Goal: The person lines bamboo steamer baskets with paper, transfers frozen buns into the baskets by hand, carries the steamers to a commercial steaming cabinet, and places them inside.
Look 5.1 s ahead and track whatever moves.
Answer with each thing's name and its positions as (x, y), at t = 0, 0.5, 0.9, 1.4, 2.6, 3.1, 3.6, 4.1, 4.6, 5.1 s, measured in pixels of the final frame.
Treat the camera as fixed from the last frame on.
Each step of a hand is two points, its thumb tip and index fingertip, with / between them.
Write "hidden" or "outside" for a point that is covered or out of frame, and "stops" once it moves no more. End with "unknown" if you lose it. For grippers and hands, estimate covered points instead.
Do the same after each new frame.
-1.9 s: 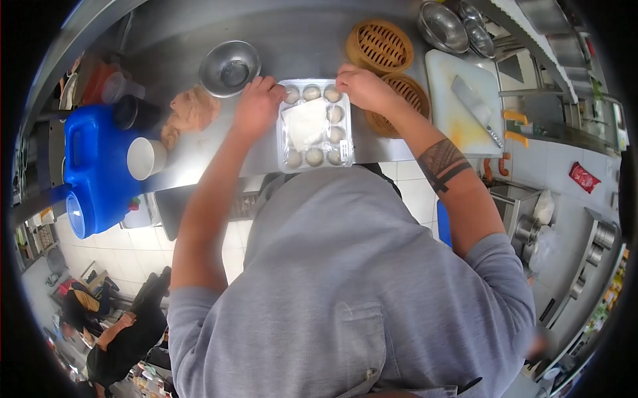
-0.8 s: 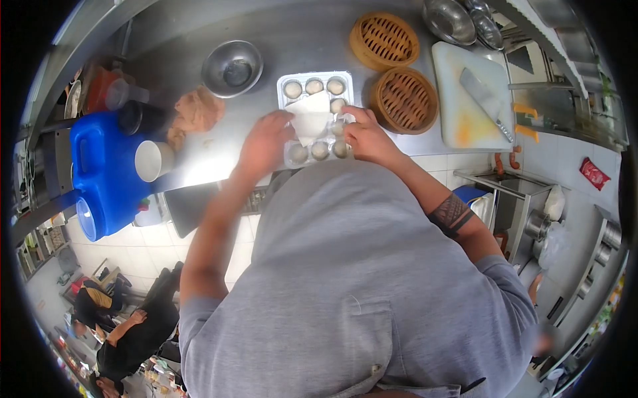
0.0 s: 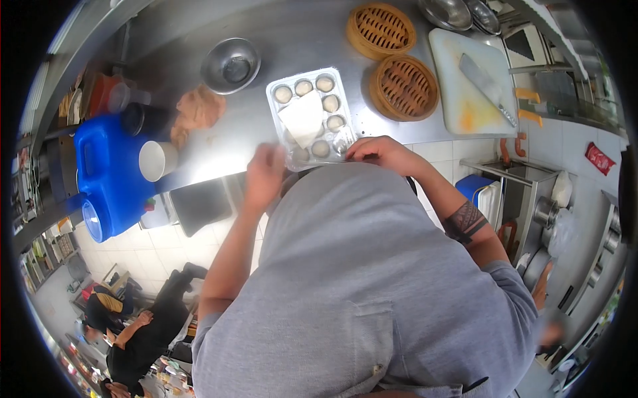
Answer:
white plastic bun tray: (310, 117) (326, 126) (328, 124) (324, 111) stops
clear plastic film: (327, 151) (335, 169) (337, 199) hidden hidden hidden hidden hidden hidden hidden
perforated white paper liner: (302, 117) (302, 117) (302, 117) (302, 117) (393, 91) (391, 90) (403, 82) (406, 77) (411, 53) (387, 19)
left hand: (282, 148)/(279, 152) (292, 137)/(288, 137) (302, 135)/(293, 138) (307, 144)/(297, 134) (400, 101)/(392, 93) (409, 104)/(399, 79) (404, 106)/(402, 60) (412, 111)/(406, 54) (416, 81)/(398, 25) (376, 35)/outside
right hand: (360, 164)/(361, 162) (357, 193)/(357, 191) (361, 233)/(362, 231) (364, 204)/(359, 197) (437, 106)/(429, 100) (429, 110)/(428, 109) (450, 93)/(451, 85) (439, 103)/(438, 82) (434, 95)/(435, 68) (423, 44)/(436, 40)

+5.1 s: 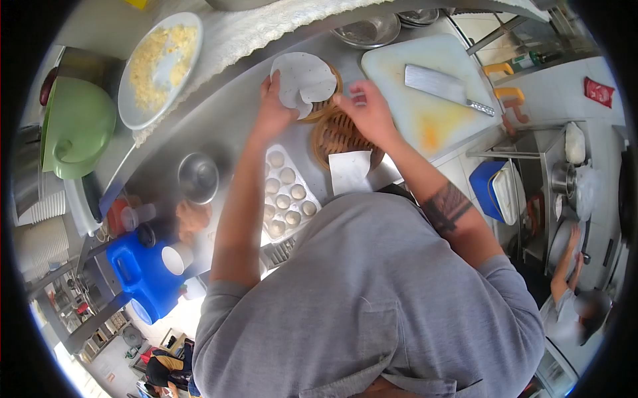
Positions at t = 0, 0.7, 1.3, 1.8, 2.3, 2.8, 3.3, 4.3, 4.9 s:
perforated white paper liner: (350, 171) (350, 171) (350, 171) (350, 171) (350, 171) (354, 164) (358, 178) (351, 152) (351, 134)
left hand: (295, 109)/(274, 69) (281, 103)/(258, 72) (279, 97)/(264, 75) (281, 93)/(271, 71) (320, 100)/(313, 68) (351, 169)/(333, 154) (345, 166)/(346, 173) (318, 150)/(315, 162) (322, 137)/(313, 141)
right hand: (336, 100)/(352, 83) (333, 71)/(325, 61) (303, 92)/(288, 78) (305, 104)/(283, 79) (369, 122)/(363, 104) (372, 162)/(360, 155) (361, 189)/(362, 186) (385, 149)/(387, 126) (354, 151)/(342, 139)

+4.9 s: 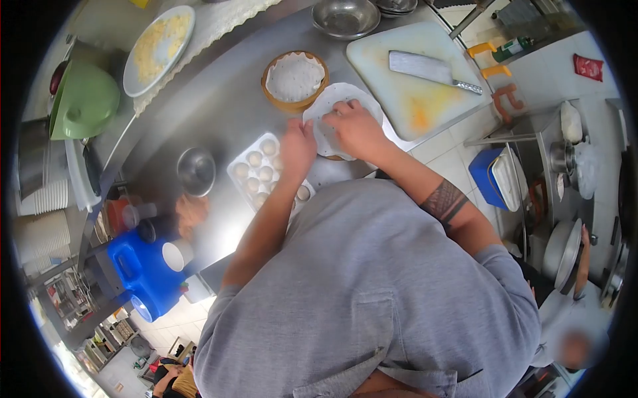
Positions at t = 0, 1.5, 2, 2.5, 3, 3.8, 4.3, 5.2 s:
white plastic bun tray: (263, 174) (263, 174) (263, 174) (263, 174) (255, 191) (255, 175) (249, 169) (252, 174)
left hand: (311, 120)/(302, 126) (357, 140)/(353, 106) (354, 143)/(356, 113) (248, 172)/(238, 172) (238, 205)/(244, 203) (236, 182)/(252, 178) (219, 174)/(240, 161) (214, 159)/(237, 145)
right hand: (341, 129)/(328, 119) (372, 136)/(362, 118) (376, 136)/(364, 130) (325, 179)/(324, 176) (294, 201)/(280, 186) (301, 201)/(282, 181) (294, 191)/(276, 151) (292, 181)/(270, 150)

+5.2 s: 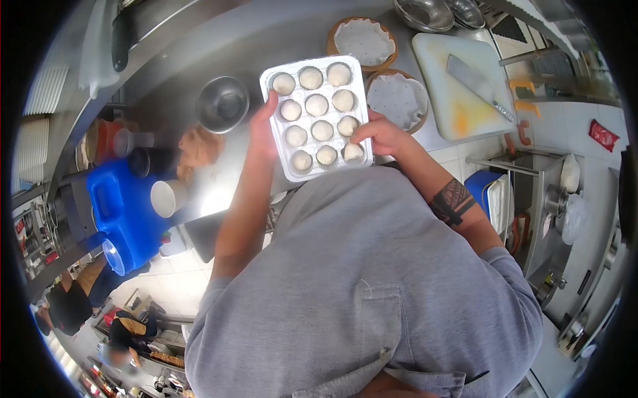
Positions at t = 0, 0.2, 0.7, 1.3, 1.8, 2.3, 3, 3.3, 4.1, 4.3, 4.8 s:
white plastic bun tray: (317, 117) (319, 116) (334, 108) (428, 105) (461, 99) (460, 74) (279, 136) (235, 254) hidden hidden hidden
small white bun: hidden hidden hidden hidden hidden hidden (404, 65) (404, 65) (408, 60) (408, 60) (370, 31)
left hand: (272, 88)/(299, 83) (270, 82)/(300, 77) (281, 65)/(312, 61) (374, 72)/(374, 75) (400, 83)/(391, 60) (399, 81)/(392, 65) (219, 180)/(230, 162) (216, 286)/(219, 274) (230, 230)/(227, 233) (278, 223)/(275, 228) (400, 79)/(400, 62)
right hand: (355, 138)/(332, 101) (351, 124)/(340, 90) (373, 151)/(365, 104) (473, 136)/(463, 111) (456, 96)/(461, 74) (488, 65)/(479, 50) (398, 107)/(366, 86) (345, 164)/(324, 150) (402, 72)/(396, 59) (413, 60)/(408, 51) (374, 32)/(367, 20)

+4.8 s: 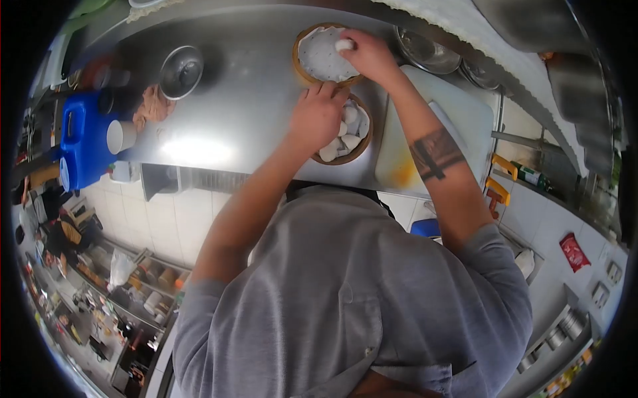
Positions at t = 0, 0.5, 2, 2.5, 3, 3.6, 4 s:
small white bun: hidden hidden hidden (330, 68) (325, 65) (319, 63) (314, 61)
small white bun: hidden hidden (334, 108) (334, 108) (337, 95) (312, 58) (333, 68)
left hand: (339, 107)/(346, 90) (330, 70)/(327, 54) (324, 67)/(326, 49) (316, 47)/(321, 35) (324, 63)/(326, 52) (299, 64)/(300, 53) (313, 63)/(313, 52)
right hand: (344, 48)/(343, 33) (373, 67)/(379, 53) (350, 62)/(343, 56) (344, 100)/(336, 90) (334, 99)/(344, 87) (316, 64)/(320, 50) (338, 70)/(337, 59)

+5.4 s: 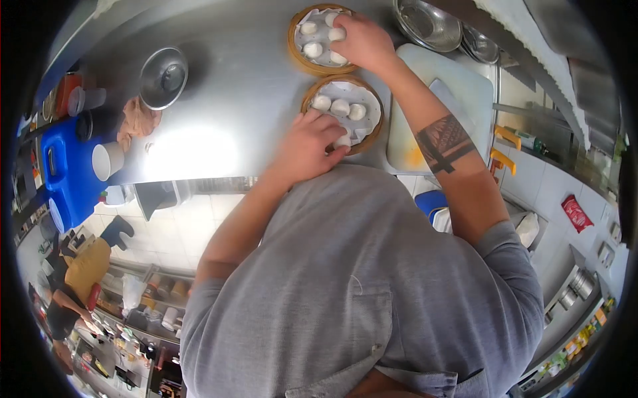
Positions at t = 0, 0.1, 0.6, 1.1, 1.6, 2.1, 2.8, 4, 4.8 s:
small white bun: (322, 102) (322, 102) (322, 102) (336, 91) (346, 95) (311, 97) (353, 98) stops
small white bun: (357, 111) (357, 111) (357, 111) (359, 113) (364, 121) (364, 120) (367, 122) hidden hidden
left hand: (342, 146)/(344, 131) (342, 149)/(344, 133) (339, 152)/(346, 136) (335, 100)/(335, 80) (346, 102)/(350, 86) (314, 103)/(308, 86) (351, 104)/(352, 91) (353, 112)/(354, 98) (321, 113)/(333, 101)
right hand: (335, 42)/(338, 24) (332, 40)/(334, 21) (331, 37)/(338, 31) (369, 120)/(364, 105) (367, 123)/(364, 110) (370, 113)/(362, 107) (362, 83)/(364, 78) (380, 125)/(382, 113) (340, 120)/(351, 113)

